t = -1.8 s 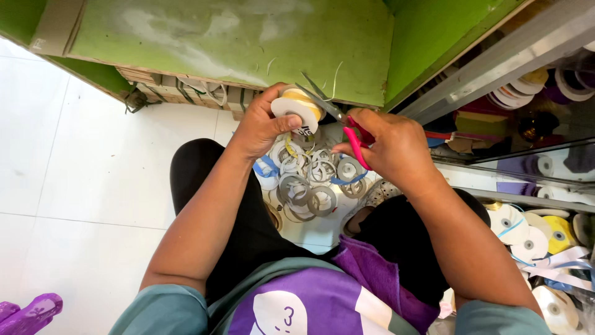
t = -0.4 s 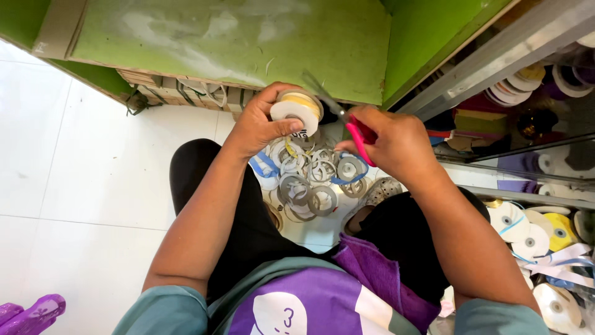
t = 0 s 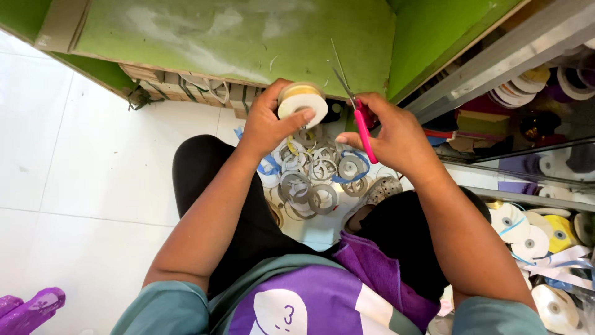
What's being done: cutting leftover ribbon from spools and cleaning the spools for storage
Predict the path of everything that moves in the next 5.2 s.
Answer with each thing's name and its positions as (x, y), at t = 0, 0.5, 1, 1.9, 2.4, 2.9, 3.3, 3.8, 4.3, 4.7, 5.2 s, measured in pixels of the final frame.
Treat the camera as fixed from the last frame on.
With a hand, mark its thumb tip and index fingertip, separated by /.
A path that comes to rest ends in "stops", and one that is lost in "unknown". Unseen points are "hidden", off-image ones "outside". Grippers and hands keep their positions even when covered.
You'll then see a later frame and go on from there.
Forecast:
small yellow ribbon spool: (302, 104) (312, 107) (255, 74) (248, 84) (250, 78) (263, 86) (288, 136) (303, 151) (277, 135) (301, 154) (309, 149)
pink-handled scissors: (356, 107) (357, 100) (348, 100) (341, 50) (346, 51) stops
purple cleaning cloth: (381, 273) (381, 273) (381, 273) (381, 273) (381, 273) (346, 257) (398, 219) (330, 161) (349, 167) (320, 150) (352, 140)
left hand: (315, 117)/(306, 96) (324, 121)/(317, 100) (265, 76)/(252, 54) (219, 71)/(256, 61) (224, 67)/(255, 55) (222, 76)/(272, 58) (257, 113)/(298, 102) (276, 133)/(321, 105) (228, 114)/(282, 80) (288, 127)/(319, 110) (269, 133)/(312, 84)
right hand: (341, 140)/(352, 103) (339, 135)/(347, 94) (339, 132)/(346, 96) (349, 68)/(354, 58) (347, 83)/(354, 61) (355, 280)/(359, 244) (398, 228)/(423, 229) (315, 173)/(327, 150) (341, 152)/(348, 136) (307, 158)/(316, 136) (339, 125)/(355, 106)

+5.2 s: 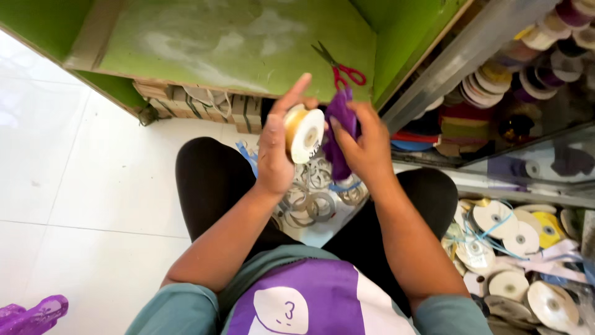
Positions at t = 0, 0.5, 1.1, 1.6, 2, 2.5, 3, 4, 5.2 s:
small yellow ribbon spool: (304, 134) (310, 134) (296, 118) (324, 110) (326, 90) (332, 87) (339, 80) (395, 95) (378, 82)
purple cleaning cloth: (341, 132) (351, 132) (323, 132) (340, 85) (398, 98) (358, 100) (387, 104) (426, 101) (409, 106)
left hand: (270, 117)/(305, 81) (287, 121)/(316, 96) (257, 95)/(302, 79) (293, 78)/(336, 74) (284, 56)/(343, 54) (299, 55)/(345, 54) (307, 42)/(358, 43) (406, 122)/(400, 77) (388, 96)/(390, 64)
right hand: (331, 122)/(343, 106) (344, 135)/(360, 110) (319, 151)/(322, 136) (342, 108)/(334, 83) (404, 106)/(396, 89) (356, 120)/(346, 106) (394, 116)/(377, 107) (418, 102)/(427, 85) (407, 94)/(405, 80)

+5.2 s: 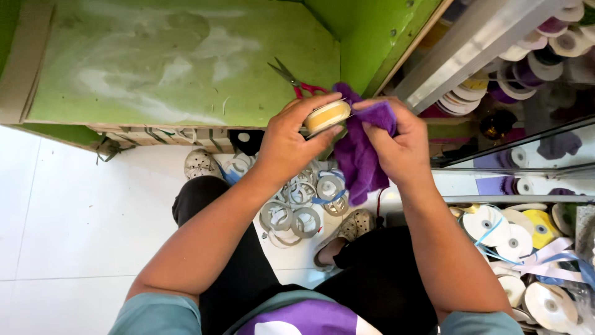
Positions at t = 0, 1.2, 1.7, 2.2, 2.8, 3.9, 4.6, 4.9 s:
small yellow ribbon spool: (326, 117) (323, 113) (329, 113) (301, 107) (324, 118) (479, 158) outside hidden
purple cleaning cloth: (363, 144) (360, 145) (344, 168) (352, 139) (347, 127) (492, 210) outside outside
left hand: (340, 130)/(336, 96) (337, 129)/(330, 92) (339, 128)/(326, 92) (301, 103)/(287, 69) (306, 106)/(320, 84) (463, 151)/(464, 135) (452, 168)/(459, 166) (435, 174)/(440, 174)
right hand: (363, 122)/(359, 107) (359, 121)/(363, 92) (350, 140)/(341, 123) (354, 131)/(360, 116) (340, 122)/(342, 112) (466, 183)/(495, 153) outside outside

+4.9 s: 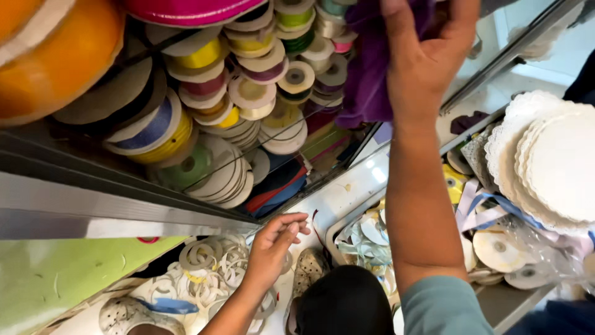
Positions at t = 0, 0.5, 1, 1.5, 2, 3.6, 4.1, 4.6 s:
purple cleaning cloth: (372, 65) (325, 66) (313, 64) (311, 67) (288, 205) hidden (104, 204) (102, 228)
large green ribbon spool: hidden hidden hidden hidden hidden hidden (429, 281) (447, 278)
left hand: (297, 226)/(306, 217) (301, 229)/(310, 222) (299, 230)/(307, 224) (299, 230)/(307, 223) (308, 283)/(269, 220) unknown
right hand: outside outside outside outside/(330, 1) (290, 193)/(283, 196) (410, 282)/(416, 279) (404, 298)/(412, 275) (466, 245)/(434, 257)

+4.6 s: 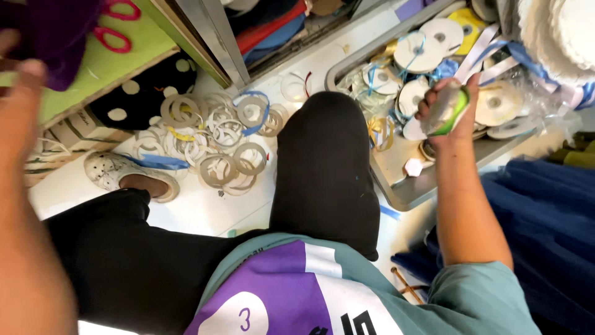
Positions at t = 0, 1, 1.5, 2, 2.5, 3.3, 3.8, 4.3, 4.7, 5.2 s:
purple cleaning cloth: (60, 37) (60, 37) (5, 1) (60, 138) (117, 108) (173, 91) (137, 95) (170, 60) (130, 102) (157, 67)
large green ribbon spool: (446, 111) (119, 128) outside (23, 98) (85, 50) (85, 58) (81, 73) (54, 85) (109, 54) (47, 94)
left hand: (36, 60)/(17, 35) (130, 155)/(111, 131) outside outside (107, 70)/(125, 28) (25, 63)/outside (6, 88)/(53, 21) outside/(2, 29) (61, 85)/(124, 46) outside
right hand: (477, 74)/(439, 90) (157, 142)/(128, 91) (64, 56)/(49, 42) outside (75, 92)/(15, 10) (131, 41)/(115, 3) (112, 110)/(112, 82) (138, 54)/(155, 45) (106, 126)/(115, 91) (134, 58)/(147, 45)

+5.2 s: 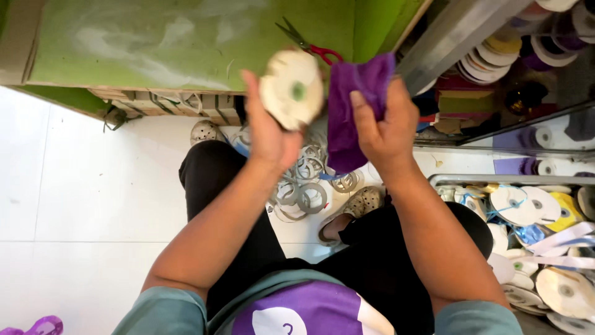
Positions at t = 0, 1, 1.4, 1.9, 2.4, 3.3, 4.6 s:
pink-handled scissors: (309, 47) (309, 47) (305, 56) (312, 79) (321, 102) (321, 116) (324, 133)
purple cleaning cloth: (355, 110) (256, 32) stops
large green ribbon spool: (292, 89) (174, 69) (203, 87) (249, 84) (257, 90) (255, 108) (276, 138)
left hand: (241, 73)/(287, 55) (177, 77)/(159, 53) (234, 104)/(184, 58) (253, 98)/(243, 70) (249, 108)/(252, 75) (253, 129)/(244, 90) (275, 159)/(287, 121)
right hand: (356, 100)/(366, 97) outside (319, 76)/(324, 60) (338, 99)/(338, 88) (343, 153)/(332, 107) (332, 147)/(334, 108) (349, 147)/(341, 120)

